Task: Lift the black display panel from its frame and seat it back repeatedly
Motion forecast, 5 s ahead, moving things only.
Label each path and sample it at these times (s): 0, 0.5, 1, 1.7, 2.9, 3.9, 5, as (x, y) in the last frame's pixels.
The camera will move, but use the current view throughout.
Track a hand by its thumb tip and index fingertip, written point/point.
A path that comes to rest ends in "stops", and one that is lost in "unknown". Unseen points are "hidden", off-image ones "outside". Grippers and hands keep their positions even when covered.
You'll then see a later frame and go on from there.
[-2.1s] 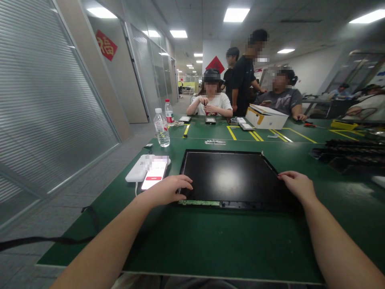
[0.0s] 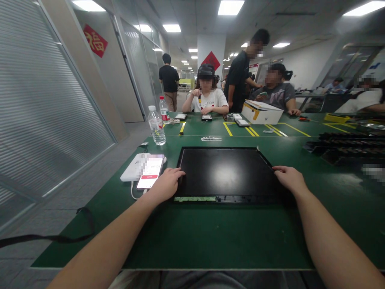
black display panel: (223, 169) (223, 169) (223, 169) (223, 170) (223, 168) (223, 166) (225, 159)
left hand: (177, 179)/(185, 175) (174, 179)/(186, 175) (174, 180)/(185, 177) (175, 178)/(183, 169) (185, 173)/(181, 162) (186, 173)/(184, 162) (181, 166)/(180, 153)

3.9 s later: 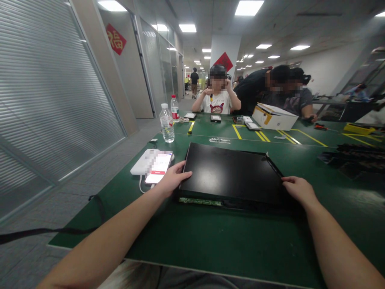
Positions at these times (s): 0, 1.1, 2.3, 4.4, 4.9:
black display panel: (232, 169) (235, 163) (274, 159) (316, 170) (313, 170)
left hand: (193, 173)/(192, 161) (189, 166)/(189, 152) (195, 174)/(196, 165) (201, 211)/(210, 189) (202, 210)/(210, 190)

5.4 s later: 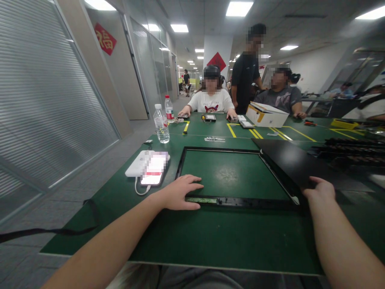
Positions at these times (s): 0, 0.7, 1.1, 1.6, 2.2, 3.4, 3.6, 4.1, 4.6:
black display panel: (301, 161) (297, 156) (264, 153) (249, 155) (234, 161) (234, 158) (234, 159) (234, 161) (234, 162)
left hand: (198, 208)/(205, 187) (199, 206)/(206, 185) (191, 171)/(190, 159) (179, 159)/(181, 156) (180, 160)/(182, 155) (186, 164)/(182, 152) (190, 170)/(184, 154) (191, 178)/(186, 156) (191, 178)/(187, 157)

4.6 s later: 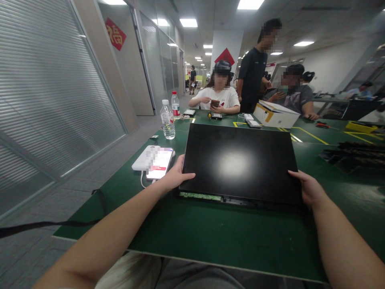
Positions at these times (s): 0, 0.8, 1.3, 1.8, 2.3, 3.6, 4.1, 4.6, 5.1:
black display panel: (240, 161) (240, 160) (239, 162) (239, 163) (237, 165) (236, 165) (236, 166) (234, 168) (232, 170)

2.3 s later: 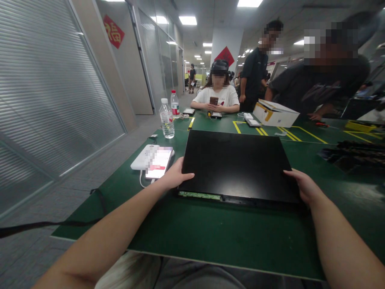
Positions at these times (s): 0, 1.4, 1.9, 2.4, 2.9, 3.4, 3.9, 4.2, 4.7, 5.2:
black display panel: (237, 164) (236, 164) (235, 165) (233, 167) stops

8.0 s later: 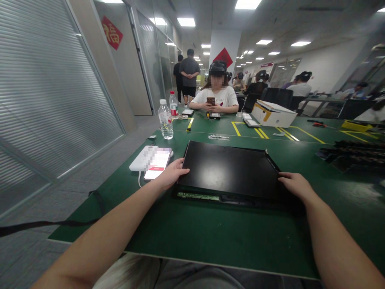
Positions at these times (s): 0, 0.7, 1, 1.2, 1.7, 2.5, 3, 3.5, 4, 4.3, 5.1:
right hand: (278, 178)/(276, 177) (282, 181)/(276, 176) (283, 181)/(277, 175) (284, 182)/(277, 175) (286, 184)/(276, 175) stops

